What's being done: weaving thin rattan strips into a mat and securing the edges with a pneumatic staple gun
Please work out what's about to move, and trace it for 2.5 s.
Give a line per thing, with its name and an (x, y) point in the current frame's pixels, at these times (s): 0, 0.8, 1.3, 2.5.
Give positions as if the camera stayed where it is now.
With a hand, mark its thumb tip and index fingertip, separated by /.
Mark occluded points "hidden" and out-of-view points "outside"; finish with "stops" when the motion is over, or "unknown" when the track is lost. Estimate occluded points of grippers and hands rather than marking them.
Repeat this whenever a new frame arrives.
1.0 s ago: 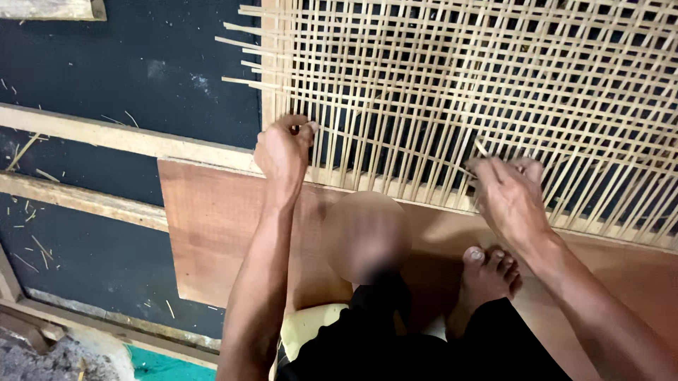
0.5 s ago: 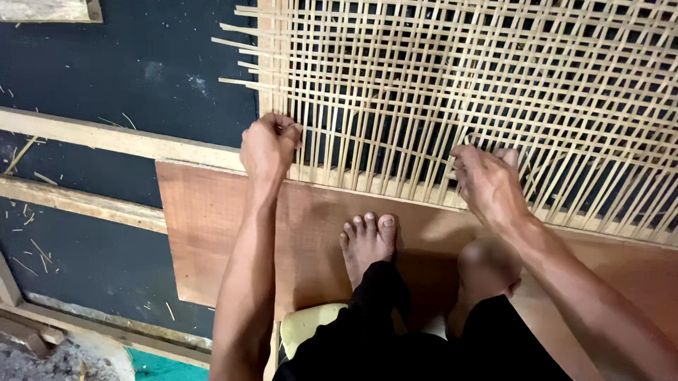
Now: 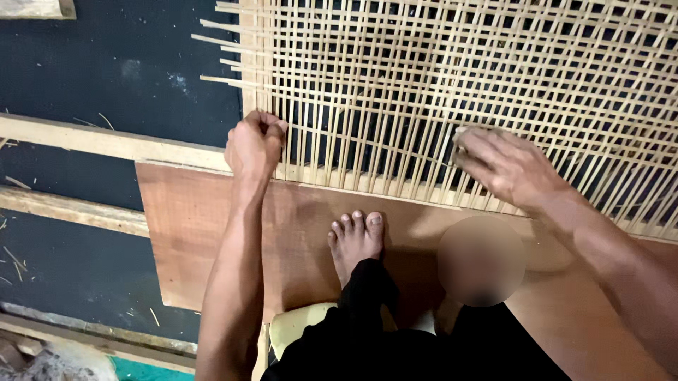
left hand: (280, 126)/(281, 131) (275, 126)/(278, 129) (279, 118)/(275, 110) (271, 135)/(266, 131)
right hand: (475, 160)/(458, 158) (475, 188)/(466, 175) (472, 168)/(465, 161) (461, 166)/(463, 161)

